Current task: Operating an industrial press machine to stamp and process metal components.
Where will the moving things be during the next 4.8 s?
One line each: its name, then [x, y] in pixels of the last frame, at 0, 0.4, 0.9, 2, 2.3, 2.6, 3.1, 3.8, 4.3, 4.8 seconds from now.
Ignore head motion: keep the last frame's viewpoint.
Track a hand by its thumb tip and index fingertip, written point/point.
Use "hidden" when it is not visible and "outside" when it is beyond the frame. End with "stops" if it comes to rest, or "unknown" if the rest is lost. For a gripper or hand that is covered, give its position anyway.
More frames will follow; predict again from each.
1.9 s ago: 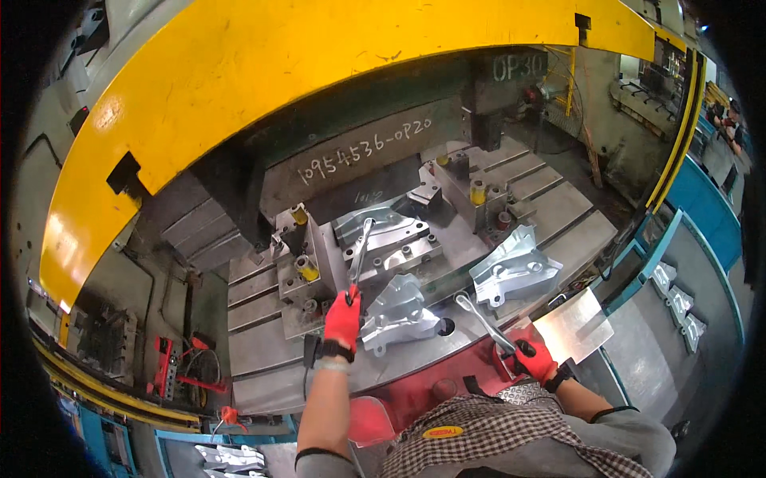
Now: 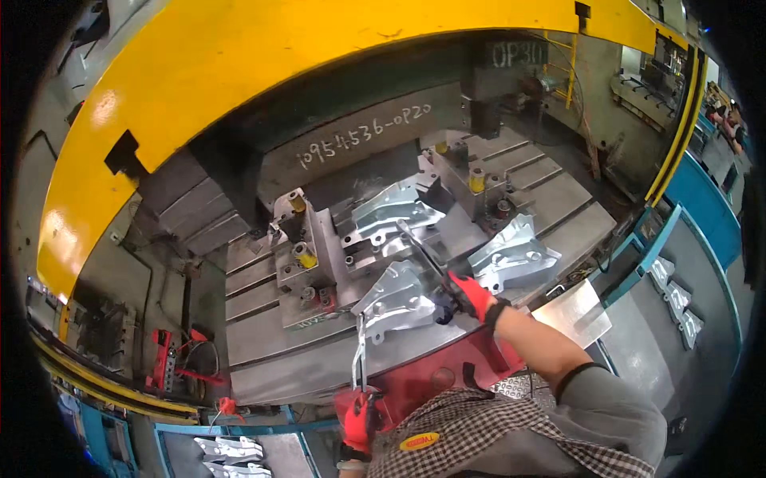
steel gripping tongs: [360, 354] [364, 354] [412, 397] [417, 396] [415, 395] [389, 359] [360, 239] [368, 347] [344, 356] [357, 355]
steel gripping tongs: [426, 253] [400, 234] [470, 358] [478, 378] [480, 379] [487, 334] [485, 310] [484, 310] [533, 298] [437, 258]
stamped silver metal bracket: [395, 212] [371, 212] [374, 214] [374, 214] [374, 214] [374, 214] [372, 210] [391, 296] stops
stamped silver metal bracket: [512, 256] [512, 256] [512, 256] [512, 256] [512, 256] [512, 256] [512, 256] [512, 256] [514, 256] [395, 217]
left hand: [364, 397]/[376, 394] [375, 402]/[380, 395] [388, 435]/[389, 427] [401, 430]/[391, 423] [398, 433]/[392, 427] [372, 397]/[375, 395] [358, 270]/[350, 273] [357, 390]/[353, 385] [358, 401]/[372, 399] [366, 400]/[378, 397]
right hand: [451, 280]/[444, 291] [421, 249]/[425, 260] [511, 369]/[506, 365] [516, 378]/[516, 365] [520, 377]/[519, 365] [522, 357]/[517, 349] [514, 340]/[512, 342] [515, 339]/[513, 344] [548, 335]/[537, 349] [462, 282]/[460, 298]

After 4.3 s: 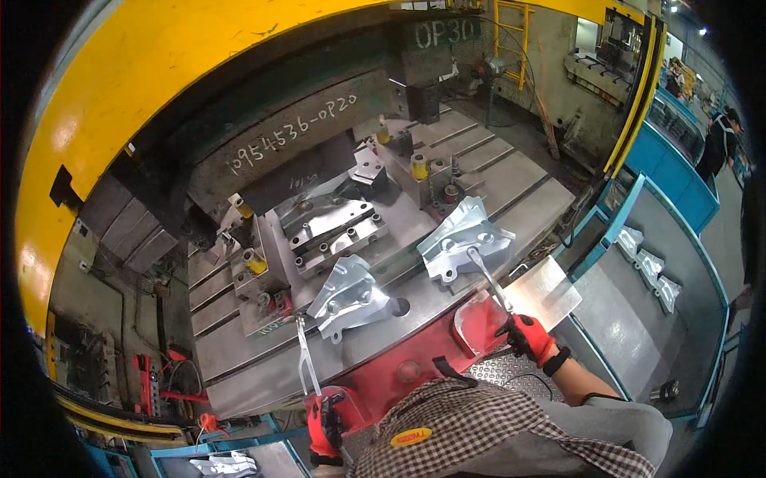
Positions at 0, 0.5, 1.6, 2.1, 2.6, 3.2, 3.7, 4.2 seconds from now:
steel gripping tongs: [306, 358] [320, 357] [386, 400] [395, 390] [392, 391] [383, 395] [308, 234] [309, 239]
steel gripping tongs: [491, 281] [386, 250] [449, 364] [457, 358] [454, 364] [457, 363] [441, 302] [445, 297]
stamped silver metal bracket: [463, 240] [337, 214] [316, 213] [316, 213] [316, 213] [316, 213] [315, 208] [321, 207]
left hand: [327, 402]/[342, 399] [336, 400]/[347, 396] [368, 437]/[359, 425] [382, 423]/[370, 418] [380, 425]/[369, 418] [367, 434]/[366, 431] [308, 273]/[302, 276] [309, 279]/[307, 280]
right hand: [512, 317]/[503, 332] [414, 272]/[414, 288] [490, 365]/[487, 354] [488, 347]/[478, 332] [492, 359]/[484, 343] [501, 358]/[496, 349] [476, 330]/[477, 329] [478, 328]/[478, 324]

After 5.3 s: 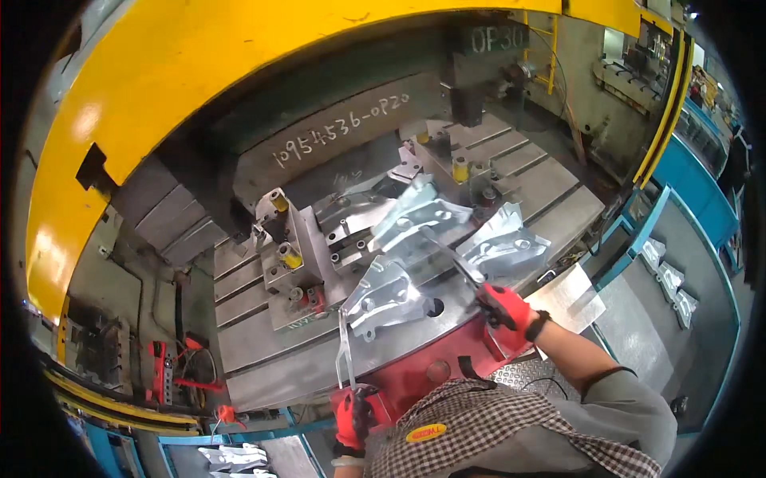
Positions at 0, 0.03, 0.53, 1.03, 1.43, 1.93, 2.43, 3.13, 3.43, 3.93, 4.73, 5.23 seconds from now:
steel gripping tongs: [345, 350] [345, 352] [354, 351] [401, 386] [414, 395] [417, 395] [418, 394] [331, 249] [349, 233] [353, 300] [348, 357] [352, 355]
steel gripping tongs: [452, 258] [443, 252] [382, 225] [463, 328] [477, 370] [480, 371] [479, 370] [467, 306] [473, 301] [478, 298] [520, 286] [404, 235]
stamped silver metal bracket: [416, 216] [406, 214] [355, 207] [357, 206] [357, 206] [357, 206] [357, 206] [357, 206] [355, 208] [369, 234] [385, 296] [385, 296]
stamped silver metal bracket: [504, 245] [504, 245] [504, 245] [504, 245] [504, 245] [504, 245] [504, 245] [504, 245] [504, 245] [504, 245] [501, 246] [369, 206]
left hand: [358, 393]/[373, 391] [359, 393]/[373, 391] [374, 401]/[371, 391] [387, 427]/[388, 418] [398, 431]/[387, 423] [397, 427]/[385, 423] [398, 427]/[386, 419] [342, 294]/[344, 300] [346, 266]/[340, 267] [352, 345]/[350, 345] [358, 398]/[370, 401] [365, 397]/[377, 395]
right hand: [484, 288]/[477, 302] [473, 280]/[465, 295] [402, 237]/[406, 250] [501, 344]/[500, 347] [514, 368]/[513, 356] [508, 359]/[507, 350] [509, 364]/[508, 356] [500, 335]/[503, 332] [504, 331]/[505, 330] [507, 331]/[506, 331] [540, 319]/[528, 335] [432, 253]/[429, 269]

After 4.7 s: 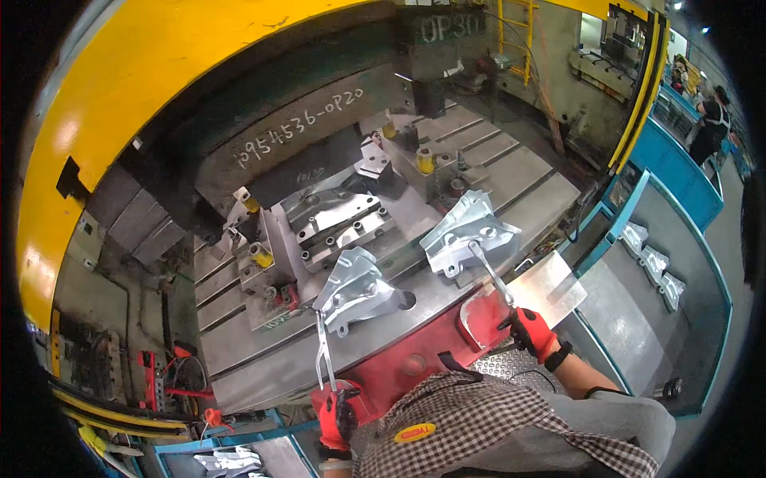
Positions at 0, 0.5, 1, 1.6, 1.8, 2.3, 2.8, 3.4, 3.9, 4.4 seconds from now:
steel gripping tongs: [324, 354] [328, 352] [334, 350] [387, 396] [393, 386] [399, 373] [400, 373] [329, 347] [320, 229] [326, 296]
steel gripping tongs: [492, 275] [371, 230] [356, 221] [455, 368] [459, 365] hidden hidden [455, 294] [453, 289] [448, 289]
stamped silver metal bracket: [468, 235] [336, 202] [325, 201] [323, 201] [323, 201] [323, 201] [323, 201] [323, 201] [323, 205] [335, 234]
left hand: [337, 394]/[349, 397] [343, 393]/[356, 390] [353, 396]/[358, 391] [373, 428]/[362, 419] [383, 421]/[372, 412] [388, 408]/[374, 402] [388, 406]/[377, 397] [336, 378]/[341, 376] [318, 261]/[312, 265] [327, 344]/[324, 342]
right hand: [514, 307]/[504, 324] [400, 246]/[398, 262] [379, 235]/[385, 248] [495, 362]/[490, 349] [495, 360]/[493, 349] [480, 330]/[479, 322] [481, 324]/[480, 317] [492, 325]/[489, 323] [483, 320]/[482, 322] [481, 321]/[480, 321]

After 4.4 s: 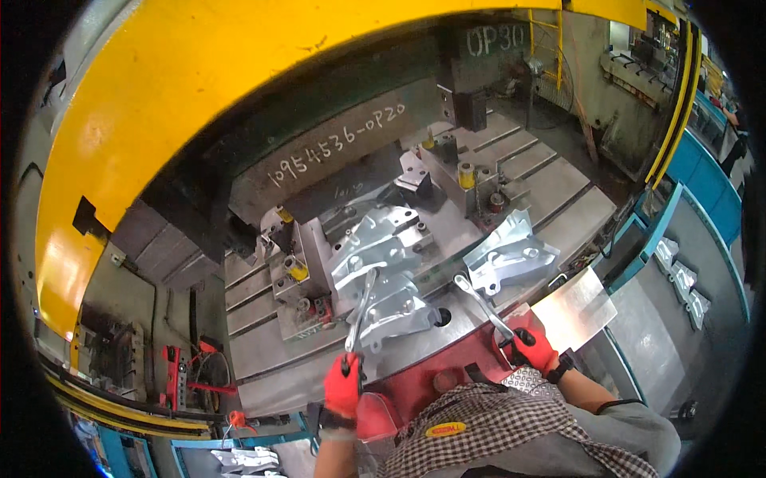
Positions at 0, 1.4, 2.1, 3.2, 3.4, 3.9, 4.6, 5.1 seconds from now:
steel gripping tongs: [360, 311] [366, 366] [375, 373] [422, 398] [422, 399] [415, 402] [352, 244] [363, 324]
steel gripping tongs: [483, 306] [396, 239] [423, 257] [490, 382] [488, 383] [489, 363] [487, 306] [485, 306]
stamped silver metal bracket: [372, 249] [388, 310] stops
stamped silver metal bracket: [509, 253] [364, 216] [364, 225] [364, 225] [364, 225] [364, 225] [362, 217] [375, 262]
left hand: [359, 359]/[356, 356] [376, 407]/[382, 404] [385, 421]/[390, 415] [406, 433]/[395, 430] [407, 432]/[395, 428] [395, 436]/[393, 433] [353, 276]/[344, 280] [356, 369]/[356, 370]
right hand: [514, 340]/[513, 339] [421, 255]/[417, 271] [459, 288]/[458, 296] [525, 373]/[522, 362] [523, 373]/[521, 363] [532, 366]/[527, 358] [515, 337]/[514, 337] [513, 337]/[514, 335]

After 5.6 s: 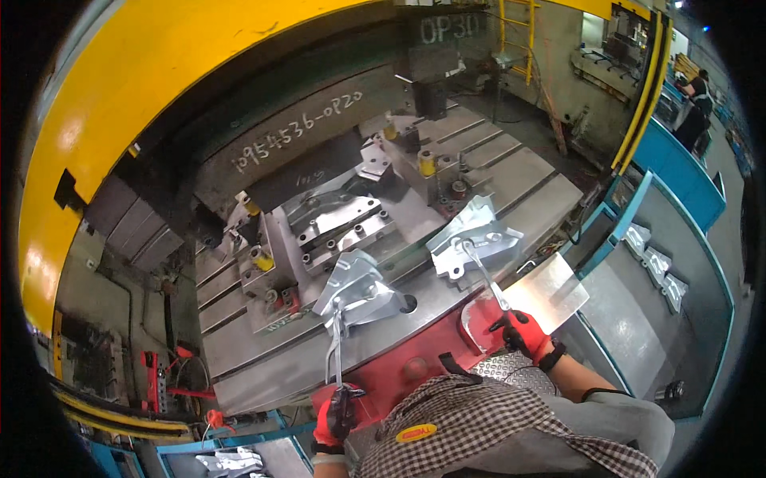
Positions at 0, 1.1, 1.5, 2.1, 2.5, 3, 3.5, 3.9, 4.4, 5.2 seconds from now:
steel gripping tongs: [335, 347] [331, 351] [330, 350] [331, 350] [335, 350] [367, 376] [401, 390] [402, 390] [400, 389] [275, 280]
steel gripping tongs: [487, 277] [355, 225] [366, 222] [386, 217] [364, 217] [430, 317] [454, 360] [453, 359] [453, 358] [462, 320]
stamped silver metal bracket: [472, 239] [324, 206] [339, 198] [339, 197] [325, 207] stops
left hand: [346, 398]/[357, 396] [352, 399]/[356, 389] [352, 399]/[357, 394] [349, 395]/[357, 390] [353, 399]/[357, 393] [365, 419]/[367, 412] [387, 425]/[372, 415] [384, 422]/[368, 420] [384, 420]/[368, 413] [287, 330]/[289, 334]
right hand: [508, 314]/[498, 327] [378, 237]/[376, 254] [382, 240]/[387, 253] [394, 226]/[389, 239] [382, 235]/[386, 246] [459, 334]/[458, 330] [493, 364]/[492, 354] [488, 361]/[490, 351] [489, 361]/[489, 350] [484, 338]/[484, 330]

